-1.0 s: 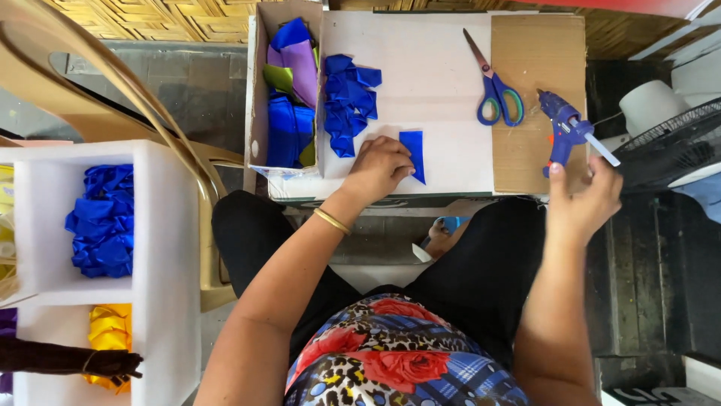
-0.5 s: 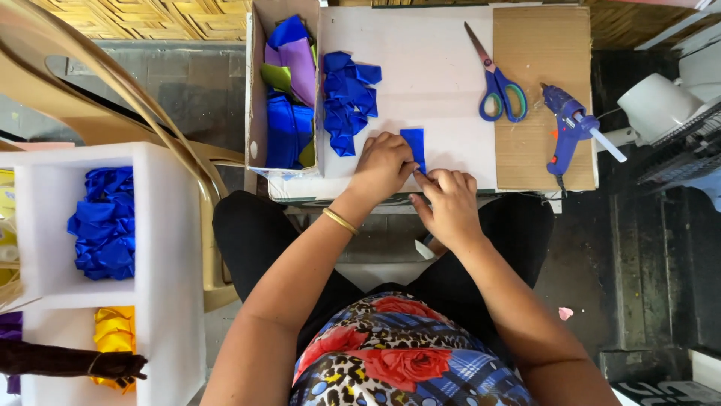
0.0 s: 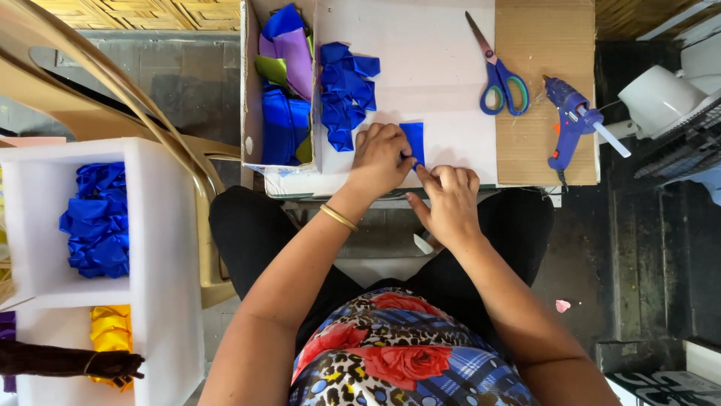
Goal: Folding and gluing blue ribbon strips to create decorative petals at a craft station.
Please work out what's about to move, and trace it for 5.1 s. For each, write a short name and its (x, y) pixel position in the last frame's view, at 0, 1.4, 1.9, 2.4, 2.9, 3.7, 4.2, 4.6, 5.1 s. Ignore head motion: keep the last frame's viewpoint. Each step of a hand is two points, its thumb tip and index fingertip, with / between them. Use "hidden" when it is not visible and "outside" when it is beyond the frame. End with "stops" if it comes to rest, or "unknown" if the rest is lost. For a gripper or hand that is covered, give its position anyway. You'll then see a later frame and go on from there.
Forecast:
blue ribbon strip: (413, 144) (417, 156) (418, 155) (418, 158) (419, 160) stops
left hand: (411, 162)/(405, 157) (409, 160)/(415, 146) (409, 162)/(415, 147) (411, 169)/(415, 153) stops
right hand: (407, 195)/(418, 168) (434, 141)/(431, 140) (438, 155)/(429, 146) (413, 192)/(416, 180) (417, 183)/(419, 182) (419, 171)/(423, 170) (431, 144)/(436, 134) (427, 151)/(429, 145) (430, 164)/(424, 163)

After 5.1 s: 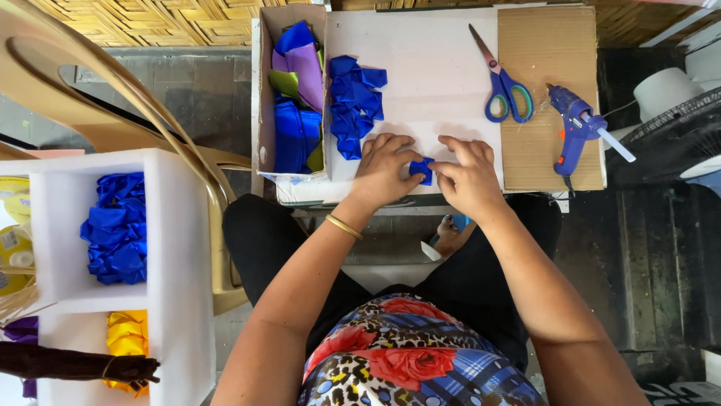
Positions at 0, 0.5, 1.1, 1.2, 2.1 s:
blue ribbon strip: (421, 170) (422, 170) (442, 208) (450, 210) (459, 221)
left hand: (420, 178)/(419, 162) (418, 166)/(419, 158) (443, 207)/(445, 197) (441, 207)/(446, 200) (447, 210)/(450, 210)
right hand: (437, 171)/(431, 170) (448, 167)/(441, 162) (448, 212)/(448, 200) (451, 214)/(448, 205) (461, 248)/(470, 177)

